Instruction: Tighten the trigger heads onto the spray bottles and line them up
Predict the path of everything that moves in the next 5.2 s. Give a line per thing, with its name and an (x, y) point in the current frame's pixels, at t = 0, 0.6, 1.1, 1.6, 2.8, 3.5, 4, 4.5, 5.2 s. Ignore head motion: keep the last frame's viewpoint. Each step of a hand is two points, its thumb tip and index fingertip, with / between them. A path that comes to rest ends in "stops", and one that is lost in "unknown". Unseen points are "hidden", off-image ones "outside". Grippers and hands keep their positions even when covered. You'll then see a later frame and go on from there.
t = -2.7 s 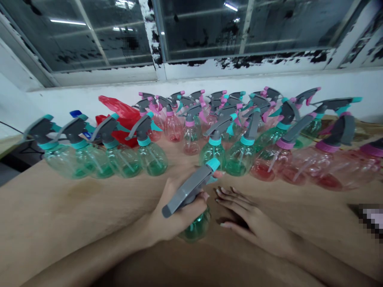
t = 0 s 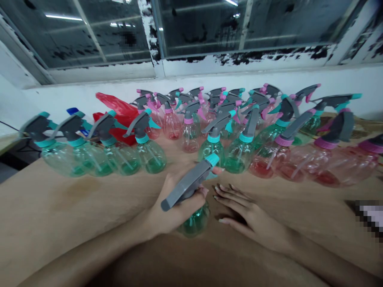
green spray bottle with grey and teal trigger: (193, 203) (193, 203) (192, 205) (191, 195) stops
left hand: (206, 189)/(220, 174) (205, 188)/(219, 175) (203, 199)/(212, 191) (203, 183)/(214, 165) (207, 185)/(221, 169) (205, 184)/(219, 169) (200, 190)/(209, 187) (204, 187)/(217, 167) (205, 184)/(217, 169)

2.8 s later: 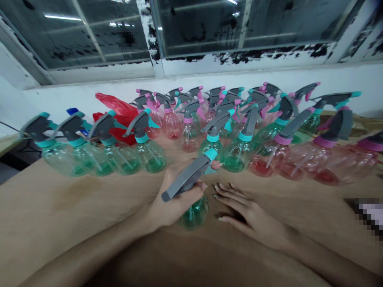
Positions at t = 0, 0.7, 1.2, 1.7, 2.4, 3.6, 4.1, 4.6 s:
left hand: (206, 183)/(220, 168) (204, 183)/(218, 167) (199, 189)/(208, 186) (203, 185)/(216, 166) (204, 183)/(216, 168) (203, 184)/(217, 168) (199, 190)/(214, 180) unknown

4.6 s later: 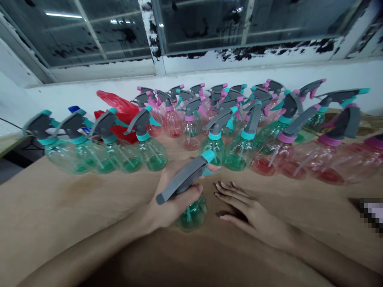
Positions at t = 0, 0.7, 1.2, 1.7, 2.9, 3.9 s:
green spray bottle with grey and teal trigger: (191, 196) (191, 196) (180, 161) (180, 146) stops
green spray bottle with grey and teal trigger: (214, 142) (214, 142) (214, 142) (214, 142) (214, 142) (213, 151)
right hand: (226, 218)/(215, 195) (226, 218)/(216, 195) (226, 218)/(216, 194) (226, 217)/(215, 194) (225, 166)/(228, 147) (206, 157)/(221, 144)

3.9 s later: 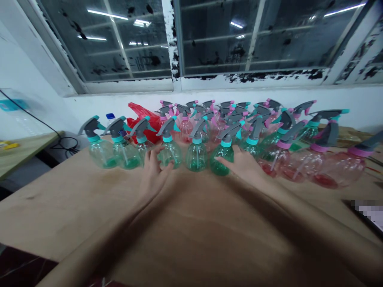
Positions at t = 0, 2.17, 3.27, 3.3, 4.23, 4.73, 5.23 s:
green spray bottle with grey and teal trigger: (224, 151) (224, 154) (212, 199) (213, 199) (224, 184) (224, 185) (222, 187)
left hand: (173, 162)/(167, 149) (127, 155)/(113, 147) (230, 193)/(236, 170) (228, 192)/(236, 170) (229, 182)/(243, 174) (229, 184)/(236, 182) (227, 185)/(237, 178)
right hand: (217, 157)/(229, 148) (219, 161)/(232, 154) (206, 235)/(207, 189) (208, 234)/(208, 188) (240, 205)/(233, 185) stops

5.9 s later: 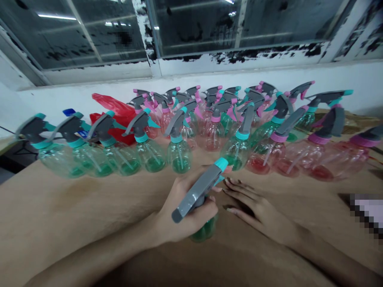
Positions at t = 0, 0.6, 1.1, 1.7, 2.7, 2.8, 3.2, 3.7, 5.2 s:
left hand: (210, 201)/(230, 173) (216, 204)/(235, 178) (225, 218)/(233, 176) (217, 198)/(232, 180) (211, 201)/(225, 195) (211, 199)/(222, 190) (210, 198)/(228, 184) (212, 196)/(220, 193) (216, 196)/(217, 195)

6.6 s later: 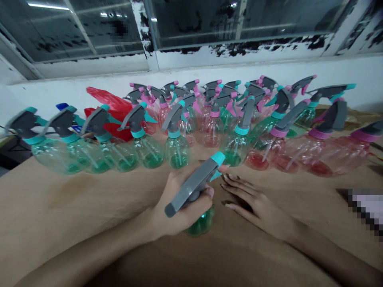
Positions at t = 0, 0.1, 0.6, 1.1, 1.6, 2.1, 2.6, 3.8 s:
left hand: (209, 190)/(224, 173) (210, 190)/(224, 174) (208, 190)/(222, 172) (210, 188)/(222, 176) (210, 189)/(221, 180) (210, 191)/(218, 190) (206, 193)/(220, 188) (207, 190)/(214, 188)

